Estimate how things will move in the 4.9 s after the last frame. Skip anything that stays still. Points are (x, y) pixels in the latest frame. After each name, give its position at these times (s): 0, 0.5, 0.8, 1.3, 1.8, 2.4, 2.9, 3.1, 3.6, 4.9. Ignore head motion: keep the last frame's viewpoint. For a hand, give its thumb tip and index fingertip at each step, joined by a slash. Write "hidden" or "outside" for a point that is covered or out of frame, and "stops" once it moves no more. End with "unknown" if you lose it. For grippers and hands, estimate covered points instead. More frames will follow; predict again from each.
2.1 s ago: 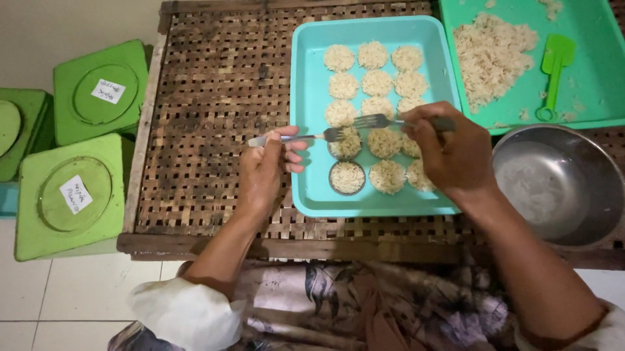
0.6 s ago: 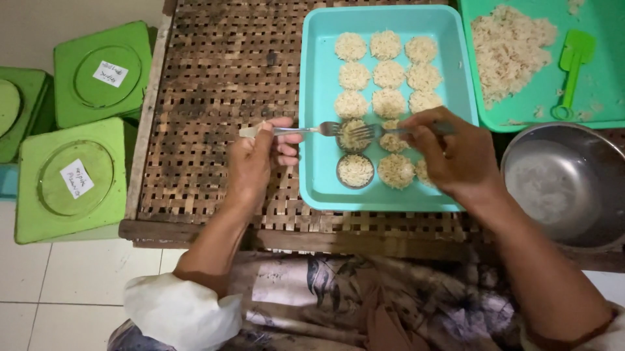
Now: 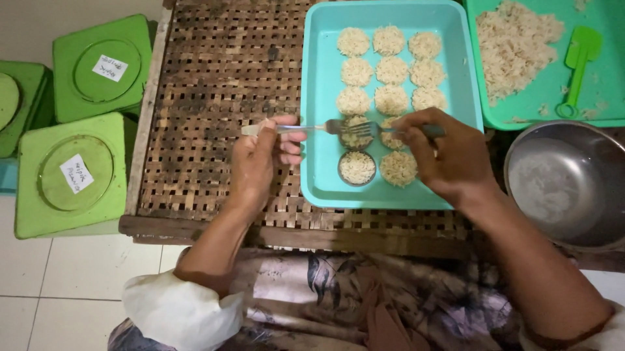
metal fork: (396, 130) (410, 128) (401, 131) (401, 126) (401, 120) (403, 117) (397, 121) (390, 127) (396, 139) (406, 124)
left hand: (266, 121)/(291, 119) (287, 127)/(306, 125) (287, 125)/(308, 119) (271, 121)/(295, 119) (274, 118)/(298, 115) (271, 122)/(297, 121) (269, 124)/(292, 121) (278, 125)/(296, 122) (266, 124)/(287, 118) (284, 125)/(303, 120)
right hand: (406, 127)/(394, 125) (425, 129)/(420, 122) (417, 131)/(415, 123) (410, 122)/(402, 124) (411, 120)/(400, 119) (417, 116)/(406, 114) (409, 120)/(397, 120) (401, 135)/(397, 126) (411, 148)/(405, 137) (421, 127)/(415, 121)

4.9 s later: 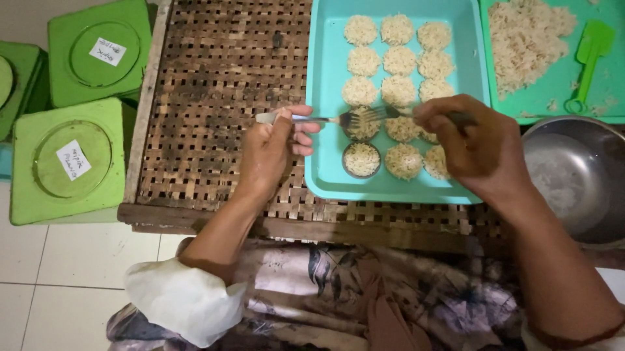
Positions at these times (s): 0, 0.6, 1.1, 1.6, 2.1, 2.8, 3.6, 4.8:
metal fork: (308, 119) (299, 116) (291, 116) (312, 135) (319, 134) (319, 132) (314, 130) (306, 139)
metal fork: (416, 115) (416, 128) (422, 131) (458, 124) (601, 26) (600, 31) (422, 139) (418, 143)
left hand: (290, 113)/(309, 109) (281, 111)/(303, 109) (268, 111)/(290, 106) (293, 124)/(313, 131) (298, 122)/(320, 128) (299, 121)/(320, 126) (293, 123)/(315, 121) (287, 130)/(307, 133)
right hand: (431, 118)/(426, 112) (426, 135)/(419, 127) (436, 136)/(430, 128) (468, 127)/(463, 119) outside/(613, 22) outside/(622, 17) (428, 140)/(423, 136) (429, 148)/(430, 139)

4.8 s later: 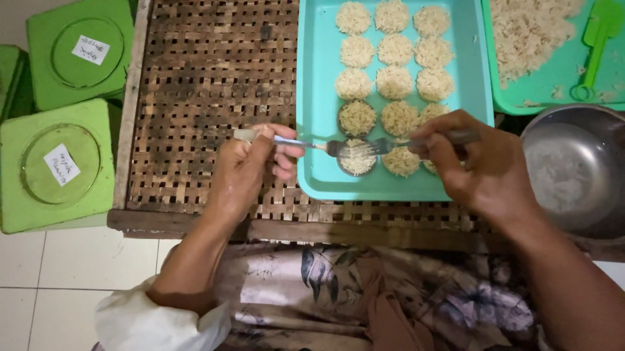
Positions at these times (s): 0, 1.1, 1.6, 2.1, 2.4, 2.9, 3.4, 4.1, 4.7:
metal fork: (292, 142) (297, 144) (305, 147) (302, 144) (295, 138) (299, 138) (306, 143) (290, 138) (282, 140)
metal fork: (412, 143) (417, 148) (431, 138) (426, 150) (413, 141) (423, 141) (426, 138) (423, 149) (406, 161)
left hand: (271, 133)/(293, 135) (276, 135)/(298, 138) (287, 140)/(308, 142) (283, 137)/(302, 136) (275, 130)/(297, 129) (280, 132)/(300, 131) (292, 137)/(312, 138) (269, 130)/(292, 129) (263, 129)/(283, 132)
right hand: (425, 149)/(426, 138) (429, 149)/(429, 147) (448, 141)/(444, 136) (435, 153)/(429, 145) (416, 148)/(413, 139) (435, 144)/(430, 138) (439, 137)/(434, 134) (435, 157)/(427, 148) (421, 166)/(413, 159)

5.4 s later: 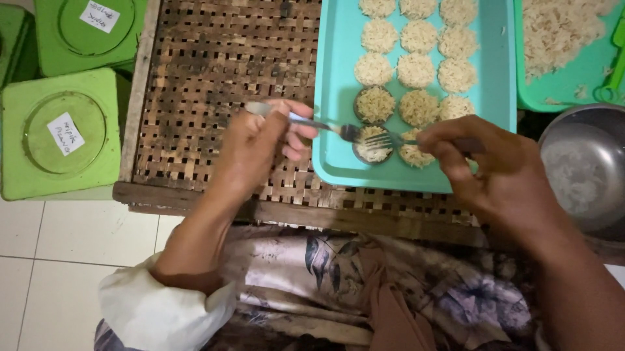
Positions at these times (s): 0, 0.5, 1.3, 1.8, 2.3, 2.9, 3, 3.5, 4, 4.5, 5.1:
metal fork: (306, 121) (314, 130) (312, 119) (307, 115) (314, 121) (338, 132) (339, 132) (324, 129) (334, 127) (324, 120) (307, 113)
metal fork: (422, 143) (429, 147) (423, 136) (420, 136) (445, 129) (432, 154) (446, 152) (436, 153) (452, 149) (442, 134) (452, 142)
left hand: (286, 109)/(311, 112) (294, 117)/(316, 123) (294, 109)/(315, 110) (285, 104)/(306, 107) (294, 111)/(319, 112) (325, 123)/(343, 125) (324, 123)/(341, 127) (308, 119)/(327, 122) (318, 117)/(337, 121) (302, 110)/(326, 110) (288, 103)/(310, 103)
right hand: (434, 145)/(425, 140) (445, 151)/(440, 143) (437, 146)/(430, 131) (424, 149)/(416, 133) (456, 135)/(455, 123) (443, 164)/(438, 156) (456, 159)/(449, 150) (454, 167)/(443, 154) (453, 151)/(453, 143) (446, 146)/(452, 127) (464, 157)/(457, 140)

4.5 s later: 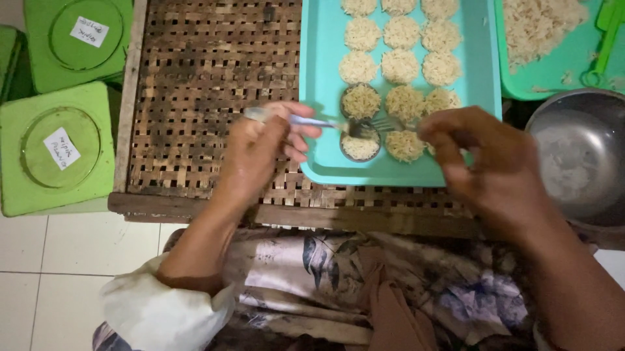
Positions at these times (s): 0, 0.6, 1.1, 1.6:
metal fork: (308, 121) (291, 115) stops
metal fork: (422, 129) (432, 137) outside outside
left hand: (285, 113)/(309, 112) (271, 106)/(293, 106) stops
right hand: (427, 140)/(430, 122) (444, 151)/(437, 134) outside outside

